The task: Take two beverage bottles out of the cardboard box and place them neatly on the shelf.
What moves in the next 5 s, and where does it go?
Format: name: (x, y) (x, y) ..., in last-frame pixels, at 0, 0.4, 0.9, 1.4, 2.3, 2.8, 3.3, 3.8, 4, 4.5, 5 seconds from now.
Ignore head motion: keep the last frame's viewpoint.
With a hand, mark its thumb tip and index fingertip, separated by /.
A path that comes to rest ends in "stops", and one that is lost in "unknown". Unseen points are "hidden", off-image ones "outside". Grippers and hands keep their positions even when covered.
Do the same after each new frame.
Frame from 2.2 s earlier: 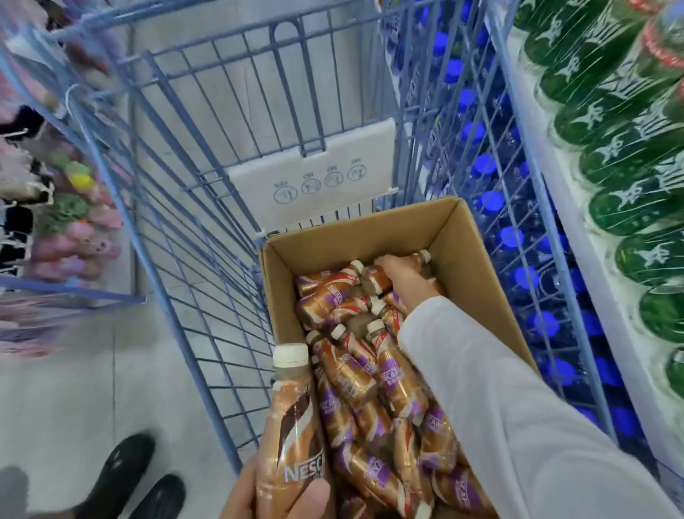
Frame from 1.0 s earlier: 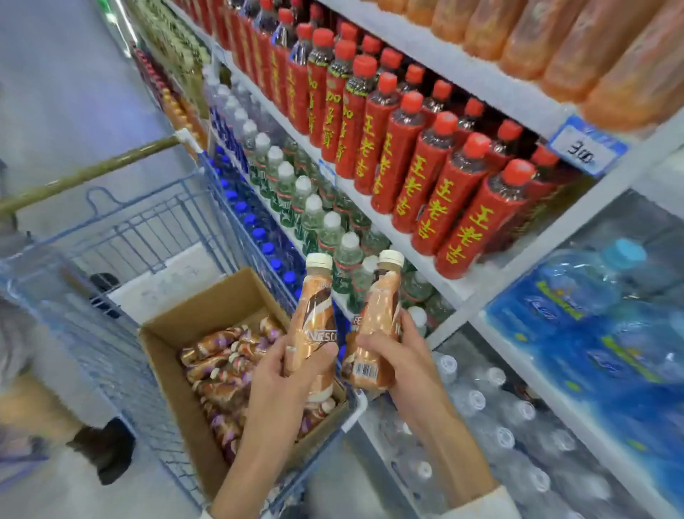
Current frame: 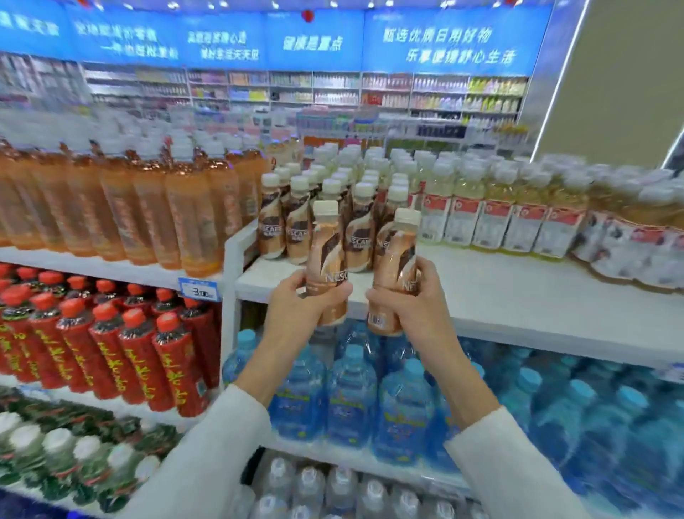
brown-label Nescafe bottle: (327, 262) (351, 253) (354, 250) (360, 251) (273, 236) (262, 231) stops
brown-label Nescafe bottle: (394, 273) (411, 258) (411, 258) (405, 258) (305, 239) (295, 235) (290, 233) stops
left hand: (350, 288)/(334, 278) (371, 278)/(356, 265) (376, 281)/(338, 252) (364, 284)/(345, 258) (285, 265)/(261, 244) (271, 262)/(253, 246) (268, 262)/(249, 250) (268, 263)/(250, 252) (258, 274)/(240, 262) outside outside
right hand: (367, 293)/(392, 262) (384, 277)/(416, 244) (393, 295)/(417, 260) (380, 293)/(417, 266) (284, 270)/(321, 255) (275, 265)/(309, 248) (278, 267)/(302, 250) (278, 267)/(303, 247) (282, 272)/(306, 253) (141, 499)/(142, 483) outside

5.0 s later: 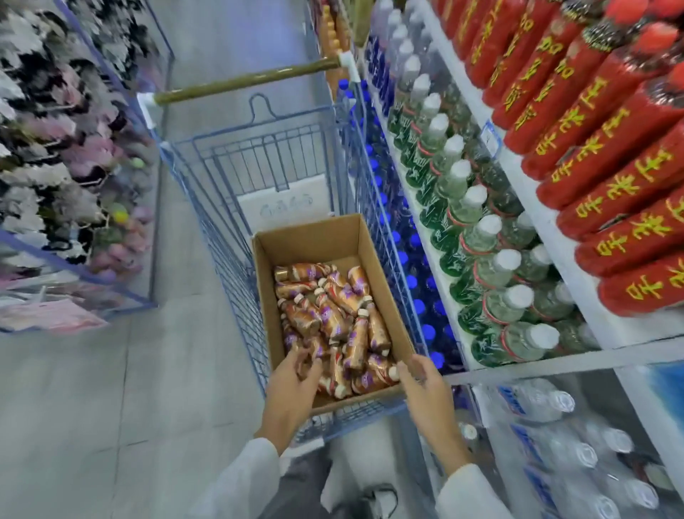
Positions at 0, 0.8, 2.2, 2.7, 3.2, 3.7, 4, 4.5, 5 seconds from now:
purple-label Nescafe bottle: hidden (326, 314) (414, 339) outside outside hidden hidden hidden hidden
purple-label Nescafe bottle: hidden hidden (487, 385) outside hidden hidden hidden hidden hidden
left hand: (319, 358)/(313, 349) (347, 315)/(332, 329) (430, 375)/(425, 365) outside unknown
right hand: (397, 364)/(400, 357) (364, 352)/(370, 348) (441, 381)/(468, 380) outside unknown

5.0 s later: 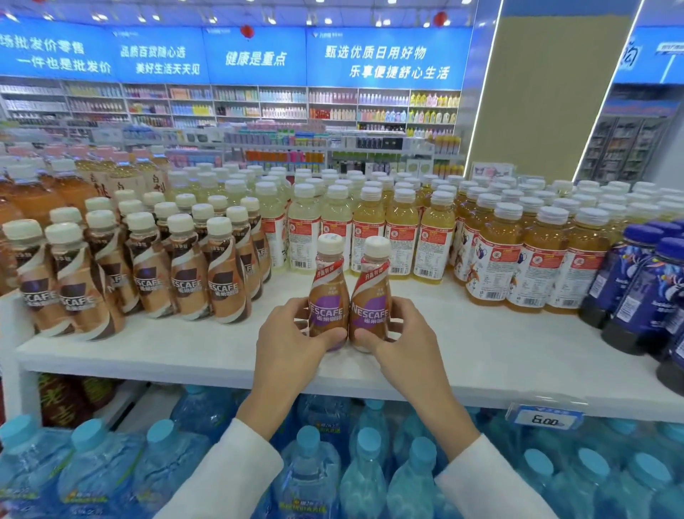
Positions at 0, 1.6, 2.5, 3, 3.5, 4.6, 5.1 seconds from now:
purple-label Nescafe bottle: (328, 291) (329, 252) stops
purple-label Nescafe bottle: (371, 294) (361, 248) stops
left hand: (345, 328)/(315, 298) (333, 302)/(307, 289) outside outside outside outside unknown
right hand: (353, 331)/(376, 303) (371, 311)/(389, 291) outside outside outside outside outside

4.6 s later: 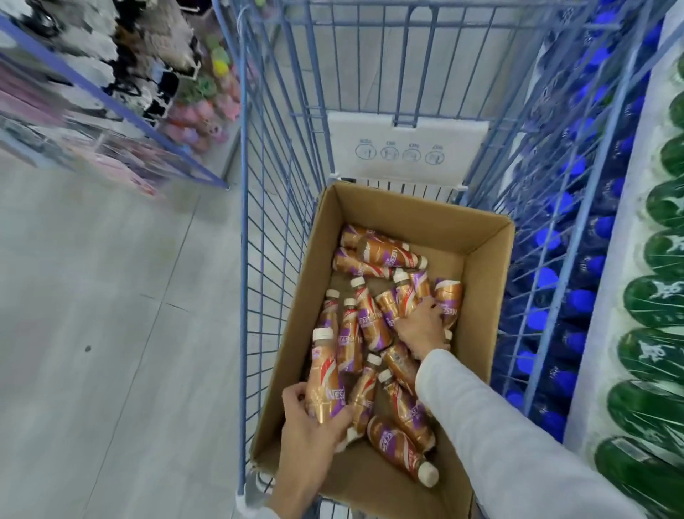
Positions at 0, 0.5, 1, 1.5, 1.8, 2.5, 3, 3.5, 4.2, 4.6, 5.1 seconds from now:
purple-label Nescafe bottle: (324, 380) (283, 455) hidden hidden hidden hidden hidden hidden hidden hidden hidden
purple-label Nescafe bottle: (407, 301) (390, 417) hidden hidden hidden hidden hidden hidden hidden hidden hidden
left hand: (357, 405)/(314, 388) (334, 468)/(289, 409) outside unknown
right hand: (395, 321)/(429, 301) (356, 413)/(393, 382) unknown

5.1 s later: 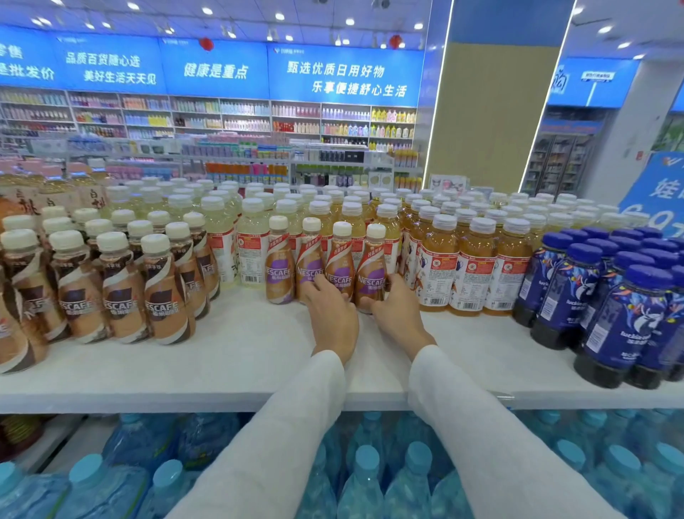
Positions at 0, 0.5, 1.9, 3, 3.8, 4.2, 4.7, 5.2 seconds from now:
left hand: (343, 298)/(324, 277) (342, 298)/(323, 280) (309, 376)/(298, 359) unknown
right hand: (359, 300)/(378, 274) (358, 294)/(376, 271) (373, 365)/(376, 342) outside outside outside outside outside

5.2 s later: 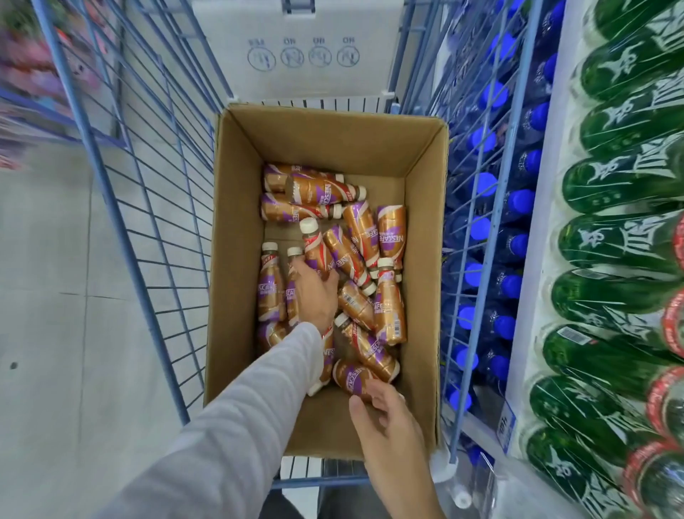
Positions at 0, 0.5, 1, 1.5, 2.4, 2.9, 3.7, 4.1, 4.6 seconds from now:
purple-label Nescafe bottle: (316, 253) (276, 286) (251, 346) (207, 370) hidden hidden hidden hidden hidden
purple-label Nescafe bottle: (346, 257) (346, 257) (329, 244) (339, 330) hidden hidden hidden hidden hidden
left hand: (333, 272)/(308, 260) (291, 298)/(275, 274) (262, 362)/(244, 327) (231, 394)/(206, 337) unknown
right hand: (353, 395)/(361, 380) (345, 267)/(344, 275) (316, 247)/(334, 250) (322, 310)/(327, 301) unknown

